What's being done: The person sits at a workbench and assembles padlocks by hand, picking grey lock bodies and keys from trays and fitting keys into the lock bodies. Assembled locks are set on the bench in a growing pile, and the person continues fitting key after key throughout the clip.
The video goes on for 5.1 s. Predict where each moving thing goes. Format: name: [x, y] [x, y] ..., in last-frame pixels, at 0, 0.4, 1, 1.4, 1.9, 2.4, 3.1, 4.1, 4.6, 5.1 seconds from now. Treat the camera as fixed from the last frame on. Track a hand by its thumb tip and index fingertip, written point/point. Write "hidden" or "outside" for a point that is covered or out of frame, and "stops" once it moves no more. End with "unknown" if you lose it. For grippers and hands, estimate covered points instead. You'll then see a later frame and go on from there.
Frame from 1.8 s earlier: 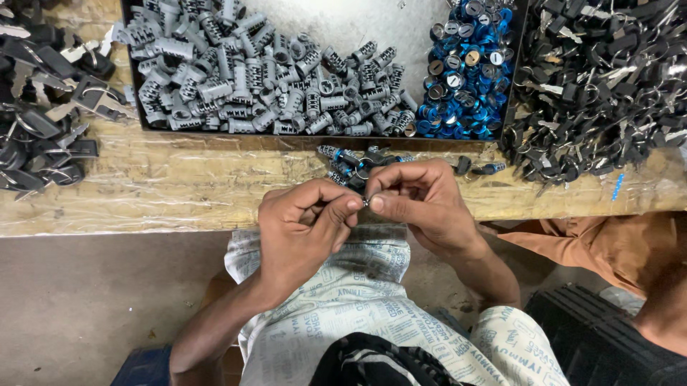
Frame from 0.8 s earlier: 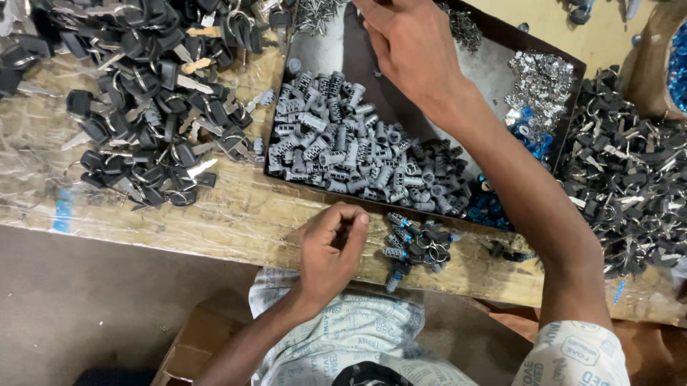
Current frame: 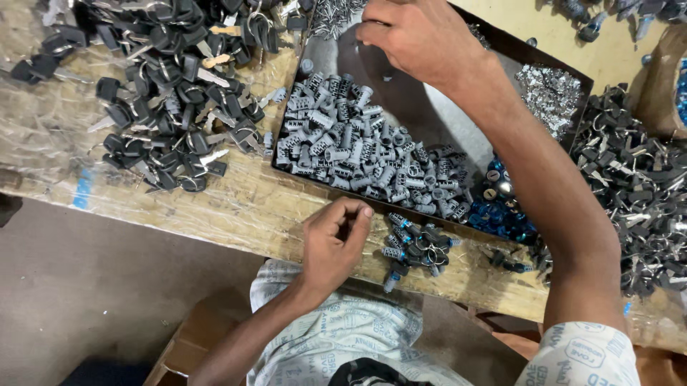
grey lock cylinder: [445, 157] [445, 157] [445, 157] [445, 157] [445, 157] [445, 157] [462, 137] [415, 271] [403, 278] [348, 230]
left hand: [368, 210]/[366, 214] [361, 198]/[360, 203] [381, 237]/[387, 240] [398, 262]/[401, 262] [381, 260]/[386, 260] [378, 252]/[381, 253] [365, 231]/[370, 235] [400, 263]/[391, 266] [397, 286]/[394, 269] [343, 225]/[344, 216]
right hand: [387, 38]/[369, 38] [363, 32]/[352, 30] [424, 267]/[433, 265] [407, 278]/[421, 274] [402, 269]/[416, 263] [392, 266]/[399, 252] [465, 148]/[467, 130] [412, 276]/[425, 263] [399, 283]/[415, 277] [497, 156]/[510, 144]

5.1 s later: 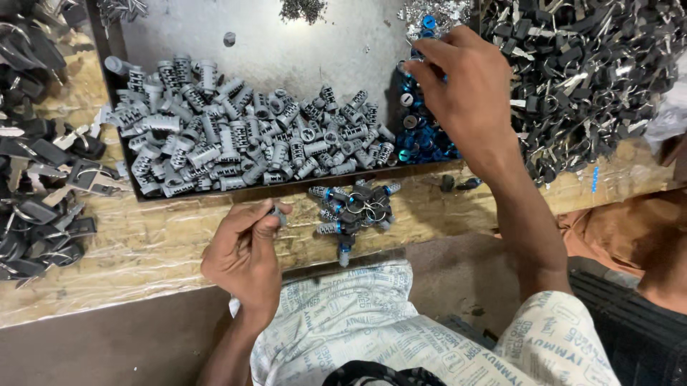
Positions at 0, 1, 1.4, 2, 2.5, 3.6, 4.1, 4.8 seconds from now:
bunch of black keys with lock cylinders: [356, 209] [356, 209] [356, 209] [356, 209] [345, 212] [344, 265] [361, 258] [429, 332]
grey lock cylinder: [277, 216] [323, 234] [368, 275] [351, 270] [289, 212] [306, 247] [340, 271] hidden
blue metal lock cap: hidden [386, 180] [370, 273] [349, 267] [288, 206] [306, 237] [339, 265] hidden
left hand: [272, 212]/[269, 202] [316, 232]/[314, 224] [368, 278]/[359, 270] [354, 264]/[359, 256] [291, 204]/[286, 196] [305, 246]/[314, 229] [325, 263]/[329, 250] [326, 269]/[329, 263]
right hand: [407, 69]/[414, 49] [395, 179]/[396, 176] [376, 275]/[376, 260] [354, 277]/[360, 267] [354, 202]/[367, 183] [354, 241]/[355, 229] [373, 260]/[376, 258] [441, 295]/[428, 297]

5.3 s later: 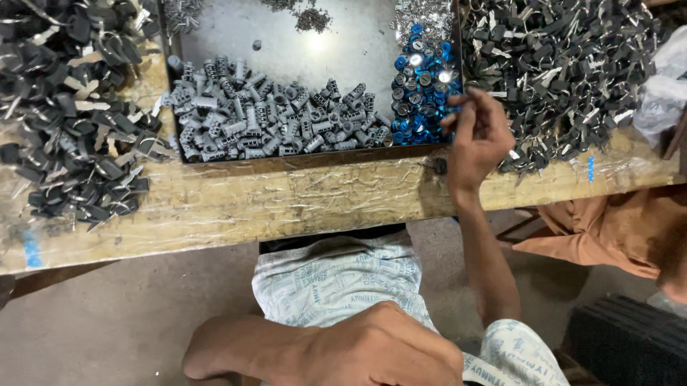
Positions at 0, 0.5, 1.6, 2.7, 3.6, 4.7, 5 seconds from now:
left hand: outside [360, 344]/[381, 346] [502, 284]/[495, 290] [336, 199]/[336, 205] [357, 220]/[365, 215] [348, 198]/[355, 198] [353, 190]/[359, 184]
right hand: [468, 102]/[468, 87] [465, 163]/[461, 149] [437, 205]/[443, 191] [392, 204]/[396, 179] [374, 202]/[371, 193] [391, 177]/[386, 181] [381, 188]/[372, 193]

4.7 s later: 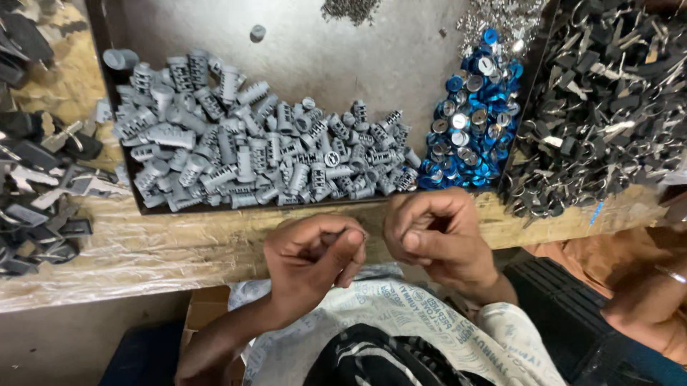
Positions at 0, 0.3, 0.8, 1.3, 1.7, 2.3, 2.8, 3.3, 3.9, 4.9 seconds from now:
left hand: [353, 237]/[360, 237] [363, 239]/[370, 233] [372, 246]/[376, 241] [365, 238]/[363, 232] [326, 199]/[329, 201] [349, 213]/[346, 212] [338, 202]/[339, 203] [321, 200]/[323, 204] [327, 220]/[340, 217] [342, 218]/[347, 218]
right hand: [412, 239]/[403, 237] [394, 236]/[382, 236] [398, 230]/[382, 230] [382, 222]/[378, 208] [307, 3]/outside outside outside [284, 77]/[286, 56] [350, 236]/[365, 232] [409, 108]/[406, 99]

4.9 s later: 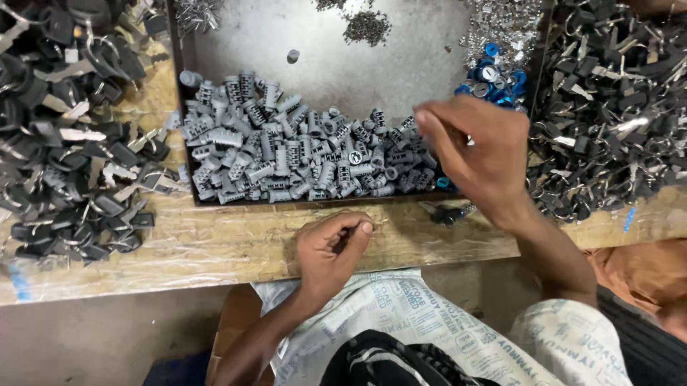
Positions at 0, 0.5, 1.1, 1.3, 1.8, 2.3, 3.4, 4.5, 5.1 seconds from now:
grey lock cylinder: [377, 119] [384, 106] [420, 233] [408, 233] [397, 225] [396, 221] [391, 239] [368, 224] [389, 268]
blue metal lock cap: hidden hidden hidden hidden hidden hidden hidden [437, 76] [386, 265]
left hand: [367, 226]/[371, 225] [378, 233]/[377, 233] [383, 229]/[393, 240] [379, 220]/[389, 232] [377, 217]/[380, 222] [381, 220]/[372, 221] [391, 241]/[378, 231] [366, 226]/[362, 219] [382, 263]/[377, 254]
right hand: [424, 116]/[421, 110] [384, 118]/[384, 99] [420, 234]/[428, 214] [407, 235]/[411, 217] [400, 223]/[390, 212] [399, 220]/[395, 209] [392, 233]/[384, 222] [443, 89]/[445, 62] [394, 273]/[399, 257]

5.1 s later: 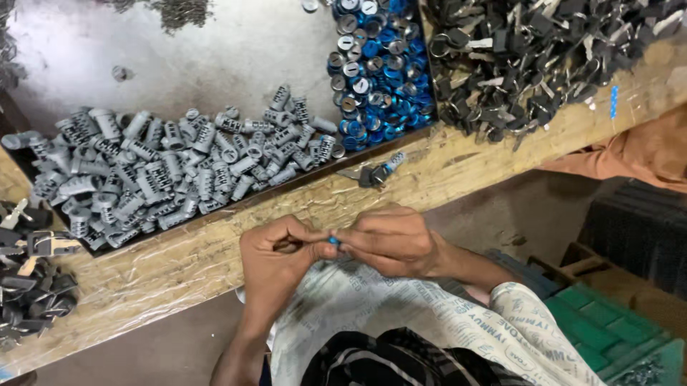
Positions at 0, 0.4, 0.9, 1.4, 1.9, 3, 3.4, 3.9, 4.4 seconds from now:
black key pair with one lock cylinder: [376, 174] [376, 174] [364, 182] [356, 212] [340, 241] hidden hidden hidden hidden
grey lock cylinder: [332, 243] [353, 235] [276, 222] [304, 233] [293, 235] hidden hidden hidden hidden
blue metal lock cap: [334, 240] [308, 230] [278, 218] [307, 231] [297, 233] hidden hidden hidden hidden
left hand: [333, 238]/[325, 231] [357, 233]/[362, 226] [280, 213]/[278, 207] [313, 226]/[309, 219] [292, 239]/[295, 226] [324, 220]/[327, 213] [322, 224]/[327, 222] [301, 229]/[309, 227] [290, 224]/[298, 224]
right hand: [344, 246]/[336, 230] [348, 244]/[357, 229] [353, 197]/[361, 169] [342, 207]/[354, 225] [326, 241]/[350, 237] unknown

